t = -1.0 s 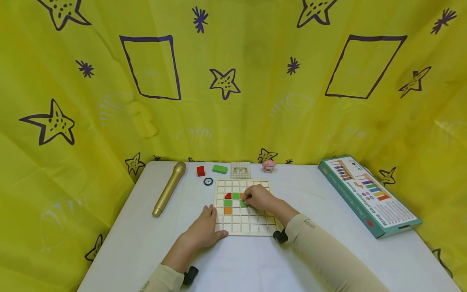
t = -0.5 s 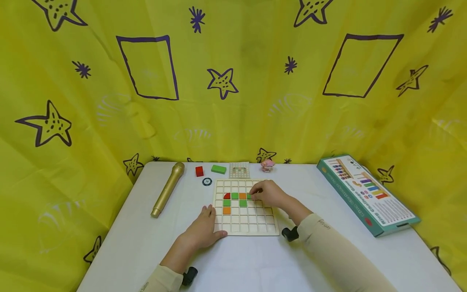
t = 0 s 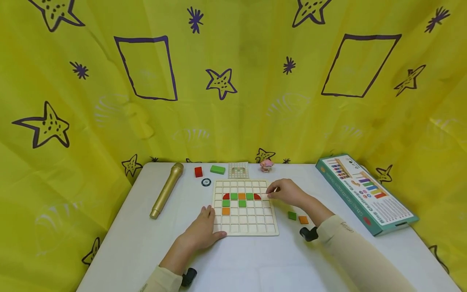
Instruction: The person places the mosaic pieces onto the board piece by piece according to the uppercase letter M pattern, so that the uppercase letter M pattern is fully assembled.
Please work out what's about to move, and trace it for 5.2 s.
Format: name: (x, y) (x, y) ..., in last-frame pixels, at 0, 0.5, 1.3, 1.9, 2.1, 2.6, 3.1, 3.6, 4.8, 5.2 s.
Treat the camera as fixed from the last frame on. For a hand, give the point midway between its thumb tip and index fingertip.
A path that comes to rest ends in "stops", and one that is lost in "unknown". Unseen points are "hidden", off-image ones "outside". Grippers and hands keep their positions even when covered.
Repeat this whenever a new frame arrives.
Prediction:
green square mosaic tile: (292, 216) (292, 216) (292, 215) (291, 215) (291, 216) (288, 211) (275, 198) (265, 199) (258, 203) (258, 203)
right hand: (271, 195) (283, 201) (294, 217) (294, 218) (294, 218) (292, 211) (278, 198) (269, 198) (261, 203) (261, 203)

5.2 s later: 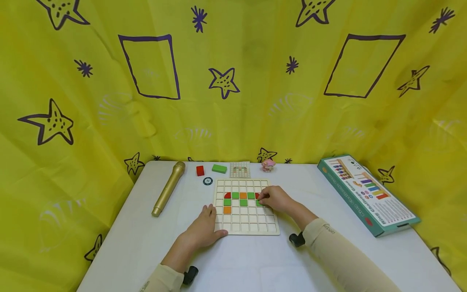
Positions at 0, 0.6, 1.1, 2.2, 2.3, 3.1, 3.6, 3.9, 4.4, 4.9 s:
orange square mosaic tile: (305, 220) (305, 220) (305, 220) (305, 220) (305, 220) (305, 219) (303, 219) (297, 214) (281, 207) (269, 206)
right hand: (262, 202) (265, 202) (279, 203) (302, 215) (303, 217) (307, 221) (306, 220) (300, 214) (285, 207) (272, 205)

